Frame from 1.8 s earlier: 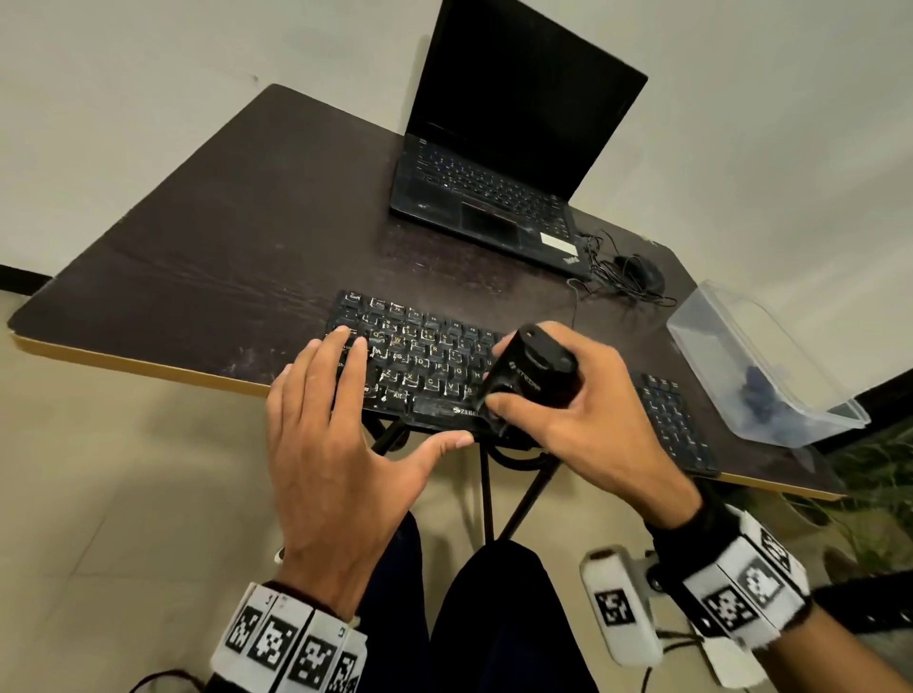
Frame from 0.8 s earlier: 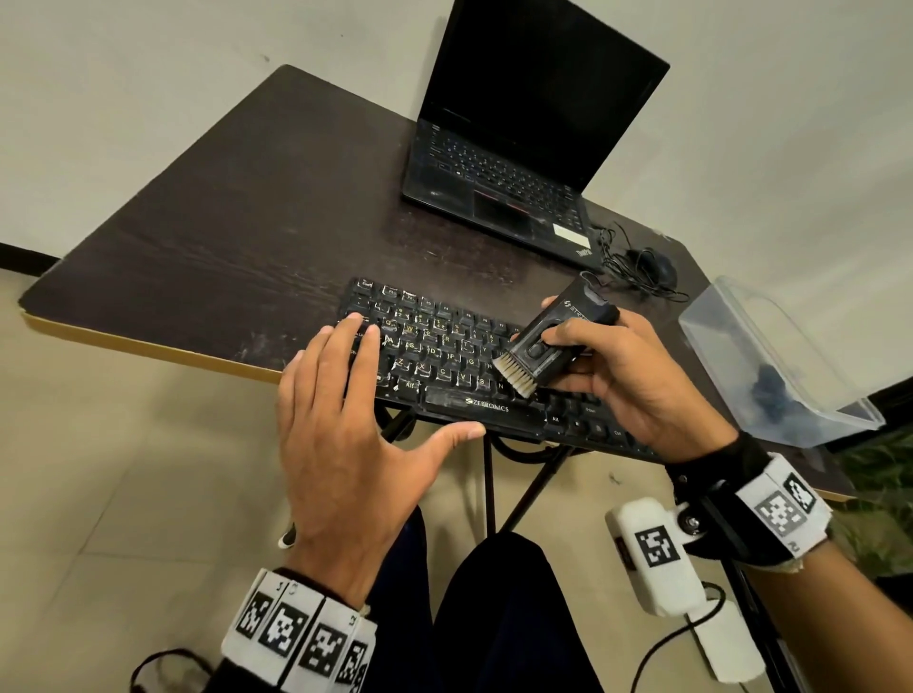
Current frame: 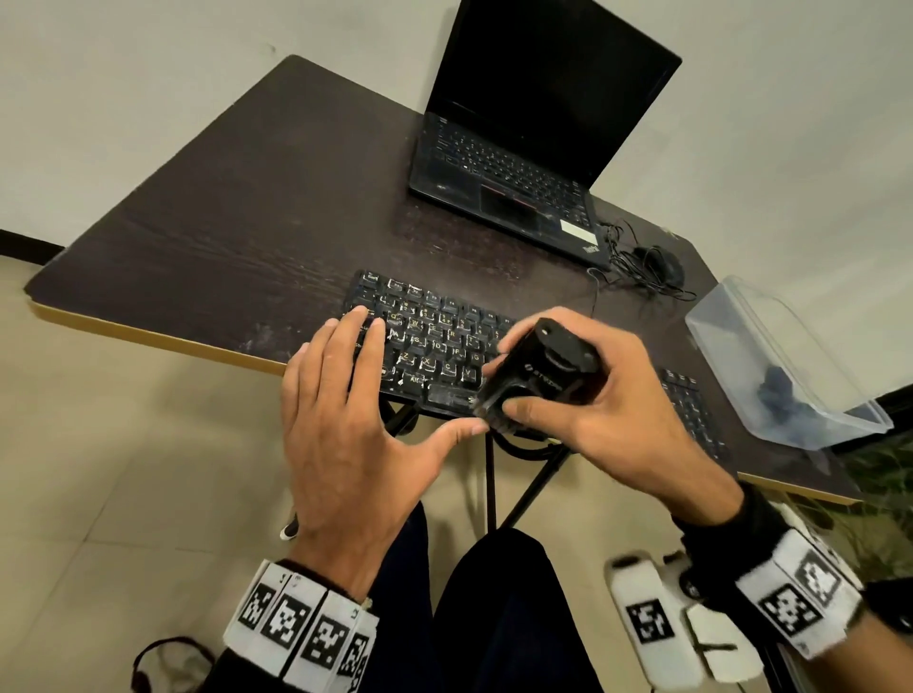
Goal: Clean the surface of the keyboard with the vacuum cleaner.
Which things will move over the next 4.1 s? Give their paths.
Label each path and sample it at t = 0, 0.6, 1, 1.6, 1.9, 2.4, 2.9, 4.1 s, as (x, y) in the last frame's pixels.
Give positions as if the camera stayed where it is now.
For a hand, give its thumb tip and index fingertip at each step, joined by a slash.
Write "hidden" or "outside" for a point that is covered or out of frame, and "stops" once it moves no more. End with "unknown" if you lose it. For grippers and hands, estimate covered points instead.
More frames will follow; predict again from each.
black handheld keyboard vacuum with brush: (539, 374) (463, 372) (443, 364) (435, 330) (440, 332) (452, 341) (425, 354) (390, 332)
left hand: (481, 419)/(370, 332) (455, 411)/(339, 318) (442, 394)/(329, 323) (471, 396)/(324, 319) (466, 394)/(324, 318) (463, 400)/(326, 319) (423, 375)/(318, 318) (450, 390)/(308, 310)
right hand: (517, 398)/(515, 346) (442, 404)/(428, 357) (428, 393)/(417, 346) (415, 355)/(410, 305) (423, 362)/(405, 312) (429, 376)/(411, 329) (403, 386)/(390, 332) (378, 357)/(356, 307)

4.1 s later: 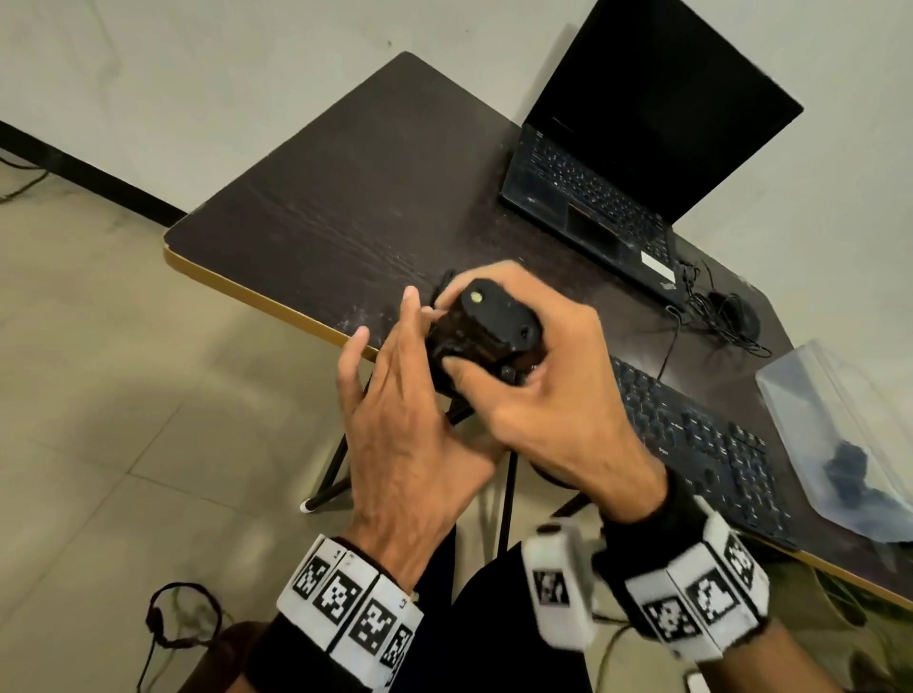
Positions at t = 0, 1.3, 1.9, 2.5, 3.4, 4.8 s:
black handheld keyboard vacuum with brush: (484, 334) (497, 266) (484, 245) (485, 244) (503, 235) (561, 271)
left hand: (524, 402)/(400, 299) (544, 431)/(408, 324) (545, 435)/(412, 326) (540, 441)/(418, 336) stops
right hand: (465, 357)/(458, 304) (473, 295)/(472, 249) (467, 278)/(451, 245) (468, 273)/(455, 241) (479, 269)/(476, 236) (530, 302)/(538, 269)

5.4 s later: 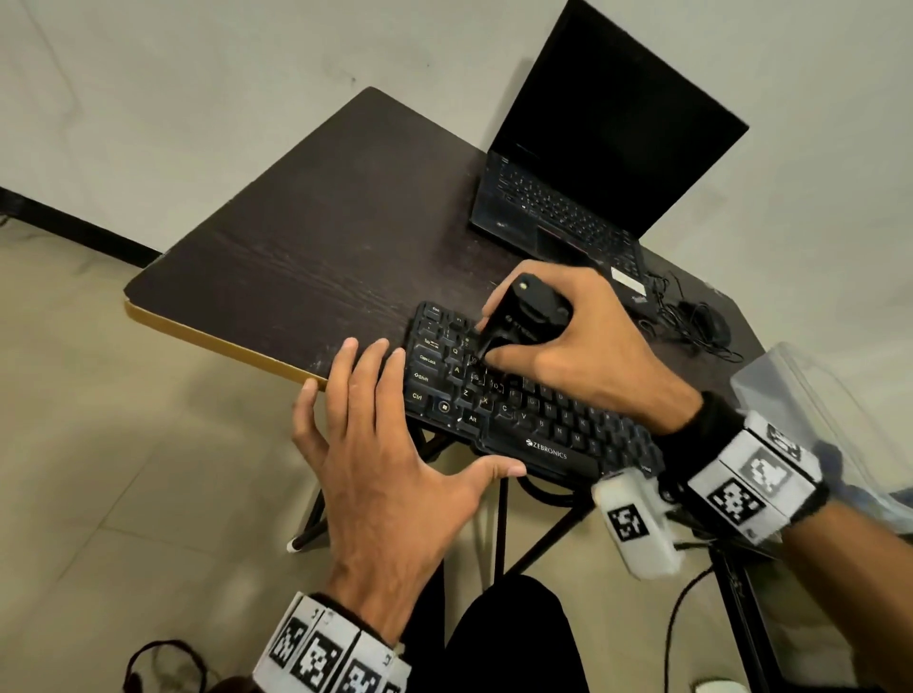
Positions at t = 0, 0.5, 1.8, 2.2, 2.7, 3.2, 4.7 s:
black handheld keyboard vacuum with brush: (522, 317) (520, 318) (514, 323) (548, 331) (569, 363) (560, 391) (569, 374)
right hand: (497, 353)/(498, 319) (498, 351)/(494, 319) (483, 356)/(484, 325) (517, 362)/(520, 332) (535, 389)/(539, 357) (534, 412)/(532, 382) (536, 395)/(537, 367)

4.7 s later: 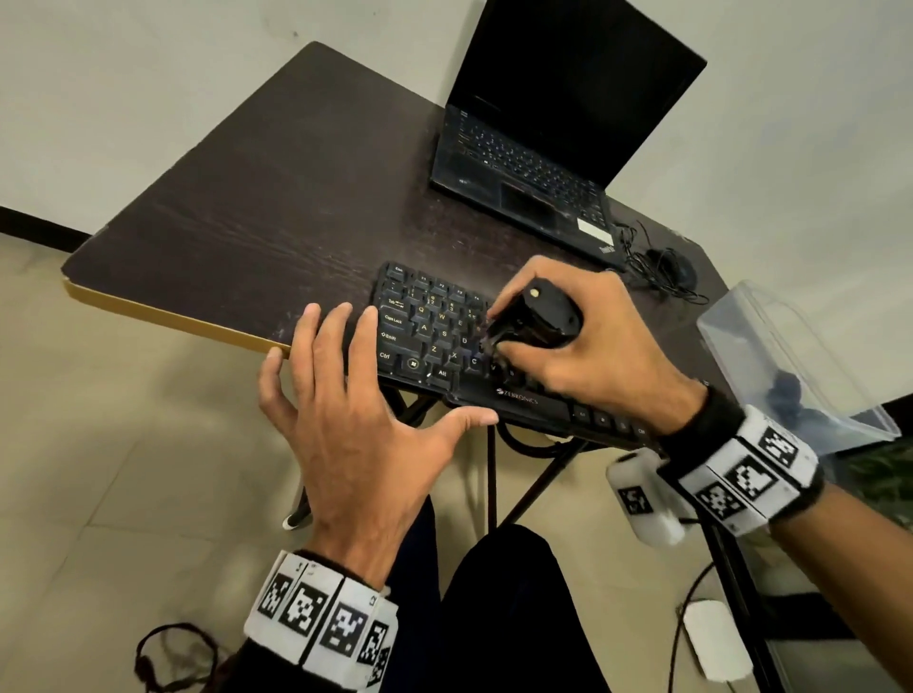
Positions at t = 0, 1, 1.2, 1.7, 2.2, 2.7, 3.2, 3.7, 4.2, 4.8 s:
black handheld keyboard vacuum with brush: (534, 321) (530, 288) (517, 294) (531, 257) (501, 262) (574, 322) (594, 329) (577, 317) (592, 357) (622, 382)
right hand: (503, 346)/(501, 317) (502, 316)/(505, 286) (495, 321)/(493, 293) (504, 289)/(510, 260) (482, 296)/(481, 270) (546, 345)/(556, 320) (573, 335)/(574, 313) (551, 338)/(551, 309) (576, 383)/(558, 353) (598, 405)/(589, 372)

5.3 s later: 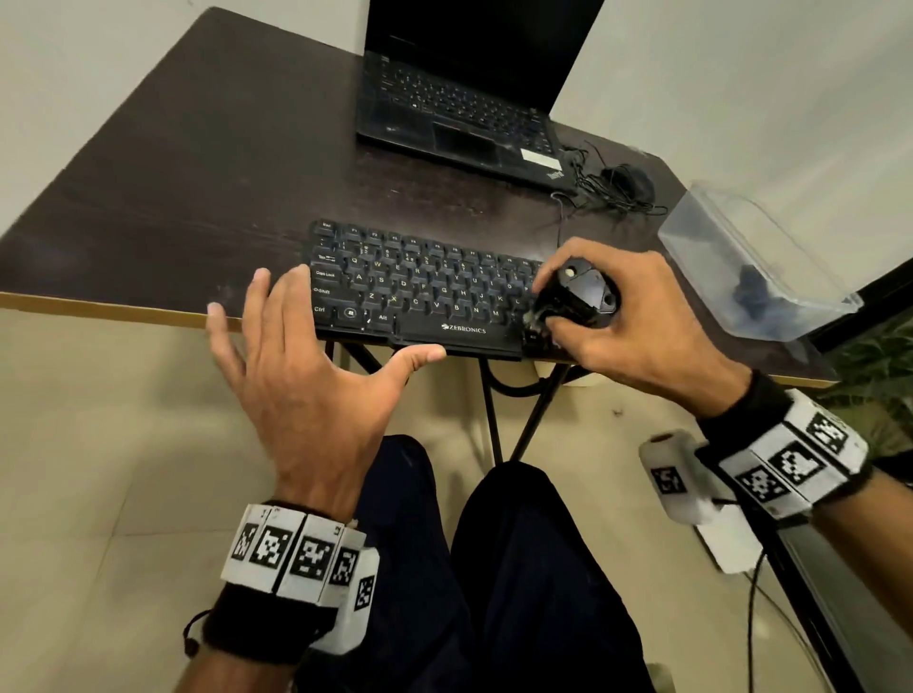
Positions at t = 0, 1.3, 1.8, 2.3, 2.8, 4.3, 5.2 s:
black handheld keyboard vacuum with brush: (572, 302) (509, 303) (476, 272) (394, 305) (371, 267) (393, 196) (549, 218)
left hand: (436, 343)/(301, 288) (439, 344)/(300, 291) (435, 342)/(303, 286) (371, 324)/(296, 271) (389, 342)/(300, 271) (422, 342)/(316, 277) (426, 354)/(327, 281)
right hand: (556, 321)/(542, 293) (481, 320)/(481, 289) (456, 289)/(447, 257) (375, 328)/(359, 289) (361, 301)/(341, 264) (381, 229)/(367, 203) (529, 248)/(519, 222)

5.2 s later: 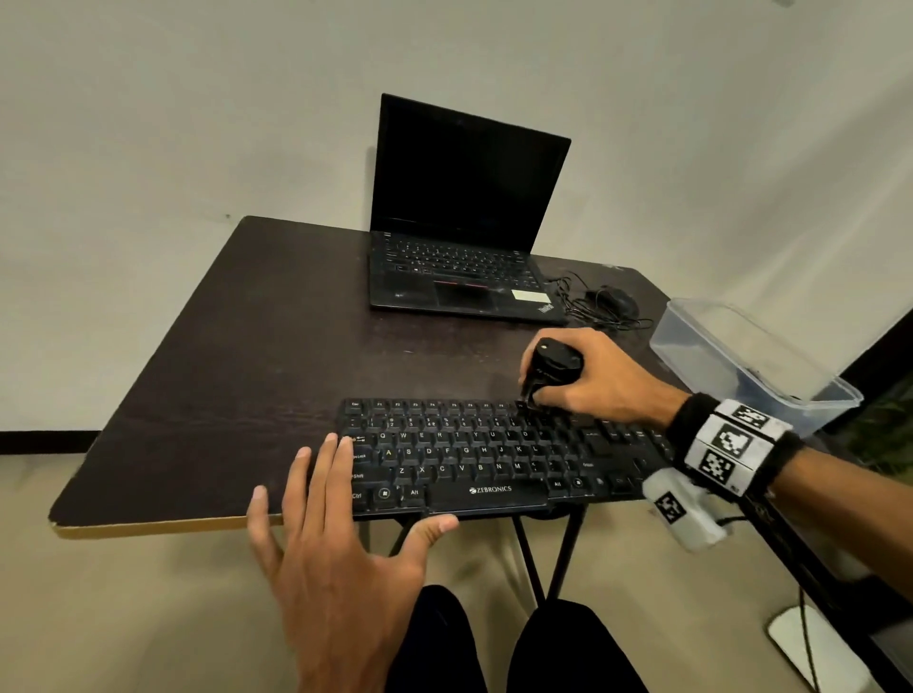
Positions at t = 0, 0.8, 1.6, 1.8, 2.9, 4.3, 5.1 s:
black handheld keyboard vacuum with brush: (551, 370) (482, 372) (456, 371) (359, 370) (416, 392) (562, 403) (585, 390)
left hand: (459, 523)/(359, 456) (458, 518)/(358, 455) (454, 514)/(349, 456) (451, 514)/(348, 454) (450, 511)/(341, 459) stops
right hand: (538, 396)/(525, 376) (474, 399)/(460, 377) (445, 400)/(433, 379) (361, 408)/(342, 387) (405, 425)/(388, 406) (548, 440)/(534, 412) (581, 426)/(557, 398)

